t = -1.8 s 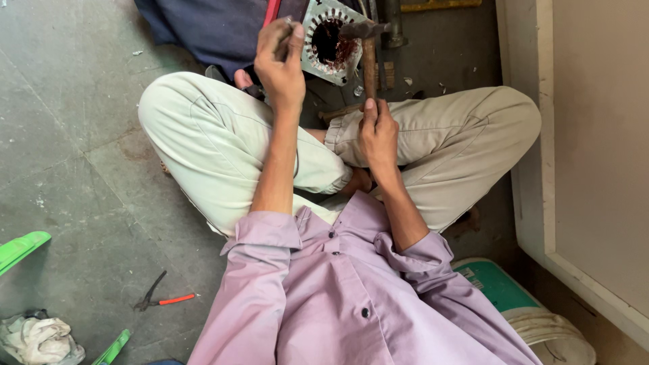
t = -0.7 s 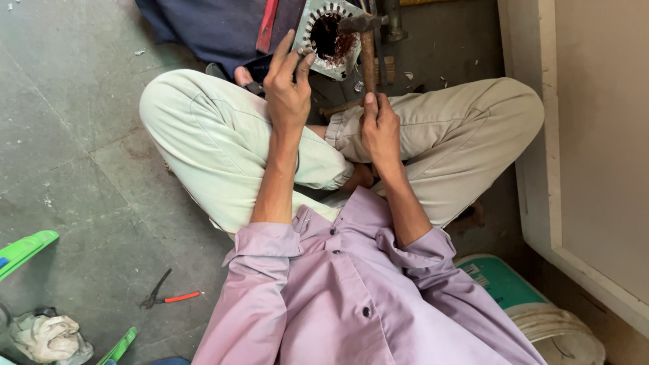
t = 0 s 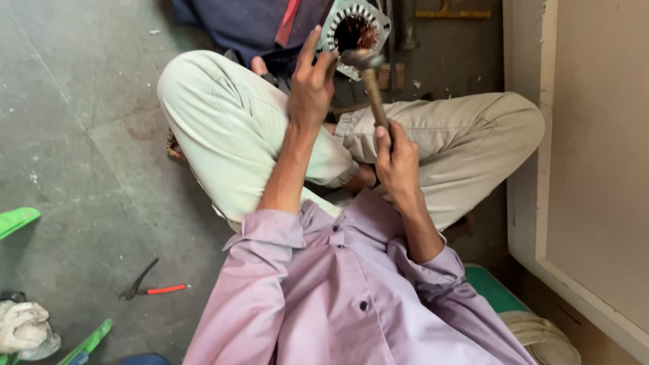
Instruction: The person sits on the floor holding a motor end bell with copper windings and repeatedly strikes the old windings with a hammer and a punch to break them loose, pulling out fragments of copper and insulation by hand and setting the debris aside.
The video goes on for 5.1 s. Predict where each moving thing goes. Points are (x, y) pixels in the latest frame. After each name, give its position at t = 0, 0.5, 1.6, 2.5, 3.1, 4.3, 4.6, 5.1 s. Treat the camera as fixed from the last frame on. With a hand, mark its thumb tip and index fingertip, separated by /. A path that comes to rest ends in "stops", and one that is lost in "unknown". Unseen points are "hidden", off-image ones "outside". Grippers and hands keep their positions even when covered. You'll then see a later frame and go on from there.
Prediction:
wooden-handled hammer: (374, 97) (414, 131) (385, 110) (418, 81) (394, 82) (410, 118) (420, 132) (416, 108)
right hand: (385, 130)/(384, 123) (388, 141)/(386, 142) (377, 115)/(381, 117) (412, 112)/(396, 118) (392, 115)/(378, 119) (386, 138)/(388, 134) (378, 135)/(386, 128) (399, 130)/(391, 131)

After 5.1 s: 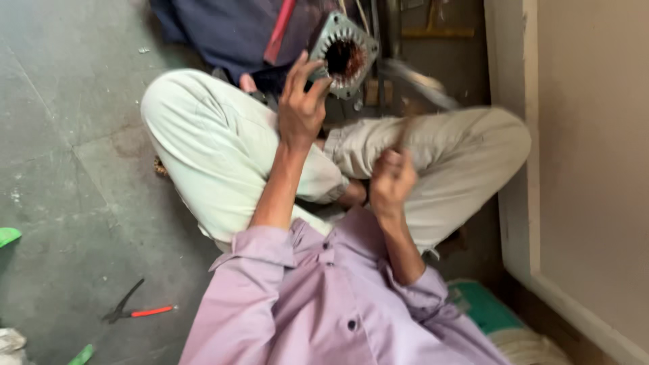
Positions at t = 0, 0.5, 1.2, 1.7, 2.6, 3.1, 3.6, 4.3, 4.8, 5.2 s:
wooden-handled hammer: (406, 124) (395, 103) (372, 91) (368, 88) (370, 88) (361, 114) (382, 120) (416, 144) (423, 127) (414, 84)
small metal punch: (327, 77) (307, 65) (299, 69) (315, 64) (325, 71) hidden hidden hidden hidden (293, 67)
left hand: (320, 87)/(323, 79) (314, 69)/(309, 62) (305, 70)/(297, 57) (324, 72)/(316, 66) (326, 75)/(322, 68) (322, 81)/(326, 71) (323, 88)/(335, 75) (322, 89)/(333, 77) (326, 82)/(332, 70) (304, 70)/(299, 68)
right hand: (390, 146)/(382, 147) (388, 133)/(376, 139) (371, 120)/(371, 128) (368, 117)/(368, 121) (371, 118)/(371, 122) (367, 143)/(369, 133) (380, 157)/(381, 150) (374, 158)/(373, 159) (402, 151)/(392, 156) (400, 110)/(390, 122)

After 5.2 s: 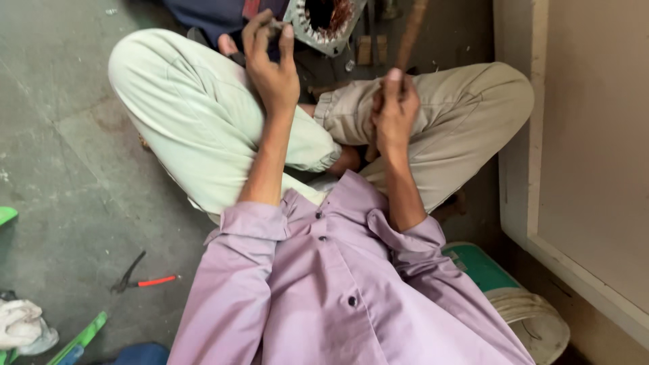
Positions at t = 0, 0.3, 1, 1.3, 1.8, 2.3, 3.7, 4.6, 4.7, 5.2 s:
wooden-handled hammer: (410, 39) (391, 36) (357, 21) (387, 38) (378, 27) (399, 23) (408, 14) (416, 19) stops
small metal punch: (277, 25) (278, 36) outside (296, 5) (334, 41) (351, 43) (350, 50) (363, 36) stops
square motor stator with copper windings: (326, 13) (326, 13) outside outside outside outside (324, 4) outside outside (324, 12)
left hand: (289, 28)/(284, 25) (288, 37)/(277, 22) outside outside (338, 39)/(329, 36) (330, 22)/outside (291, 49)/outside (319, 46)/outside (321, 44)/outside (312, 56)/outside
right hand: (395, 70)/(385, 83) (359, 62)/(369, 71) (329, 48)/(337, 54) (360, 47)/(363, 57) (356, 43)/(354, 55) (368, 41)/(375, 41) (366, 44)/(377, 43) (377, 40)/(390, 36) stops

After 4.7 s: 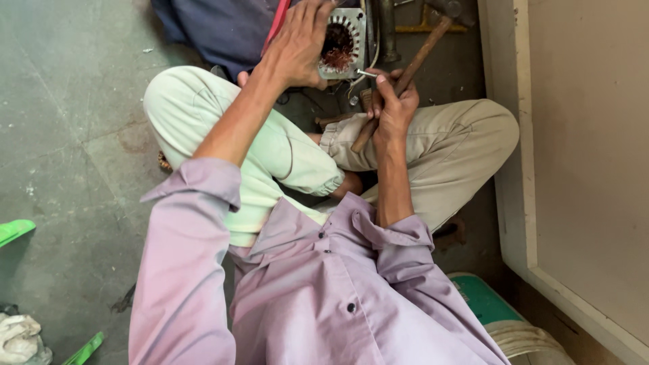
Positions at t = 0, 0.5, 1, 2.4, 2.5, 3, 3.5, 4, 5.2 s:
wooden-handled hammer: (417, 61) (418, 61) (385, 60) (366, 101) (381, 111) (371, 99) (413, 131) (369, 101) (422, 101)
small metal punch: (367, 73) (365, 75) (338, 94) (329, 63) (330, 62) (335, 62) (335, 63) (331, 63) (322, 54)
left hand: (329, 81)/outside (321, 91)/(329, 17) (339, 100)/(332, 78) (317, 70)/(322, 54) (324, 66)/(325, 54) (328, 67)/(331, 55) (325, 70)/(330, 55) (327, 70)/(330, 57) (330, 67)/(328, 55)
right hand: (381, 78)/(393, 75) (381, 77)/(393, 75) (355, 92)/(366, 87) (381, 137)/(372, 144) (384, 140)/(377, 144) (387, 141)/(384, 143) (388, 144)/(383, 147) (386, 142)/(385, 147) (409, 138)/(399, 146)

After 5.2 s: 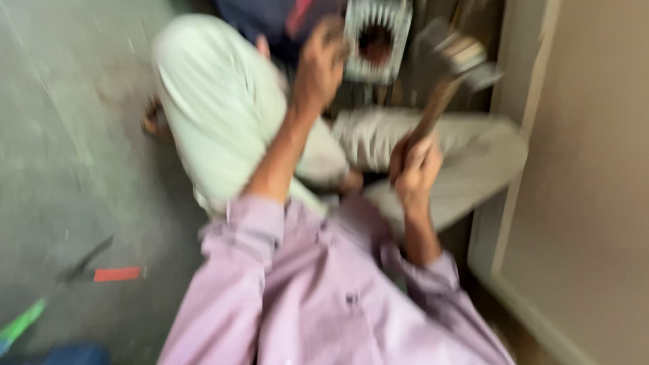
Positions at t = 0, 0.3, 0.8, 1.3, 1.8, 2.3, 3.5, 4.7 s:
wooden-handled hammer: (434, 106) (429, 88) (411, 84) (396, 88) (395, 92) (413, 92) (337, 87) (434, 74)
small metal punch: (340, 37) (338, 34) (345, 38) (350, 43) hidden hidden hidden (346, 11)
left hand: (344, 52)/(345, 38) (341, 35)/(337, 27) (341, 40)/(343, 27) (355, 39)/(345, 16) (353, 43)/(317, 4) (241, 77)/(238, 108) (220, 8)/(204, 0) (338, 4)/(345, 8)
right hand: (417, 141)/(401, 147) (424, 121)/(401, 127) (407, 117)/(389, 124) (396, 120)/(382, 123) (396, 124)/(383, 126) (408, 127)/(390, 124) (338, 111)/(333, 101) (417, 103)/(405, 103)

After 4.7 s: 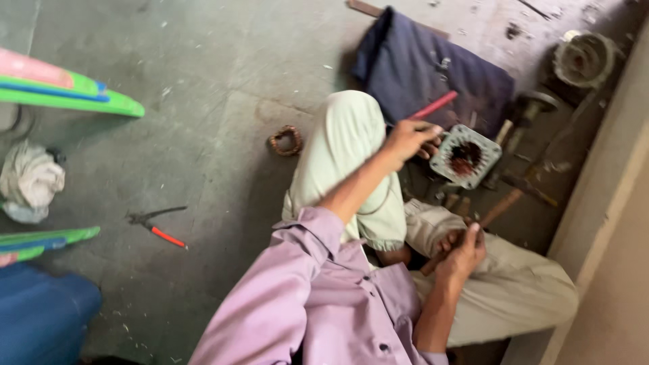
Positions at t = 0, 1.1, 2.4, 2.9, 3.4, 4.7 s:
wooden-handled hammer: (499, 209) (496, 222) (470, 211) (465, 208) (463, 208) (458, 207)
small metal punch: (443, 134) (457, 163) hidden (422, 143) (427, 152) (435, 152)
left hand: (439, 127)/(443, 132) (456, 157)/(458, 146) (421, 138)/(422, 142) (425, 140)/(422, 140) (433, 148)/(429, 144) (431, 153)/(437, 144)
right hand: (476, 225)/(464, 222) (476, 232)/(470, 230) (447, 225)/(442, 223) (442, 222)/(437, 219) stops

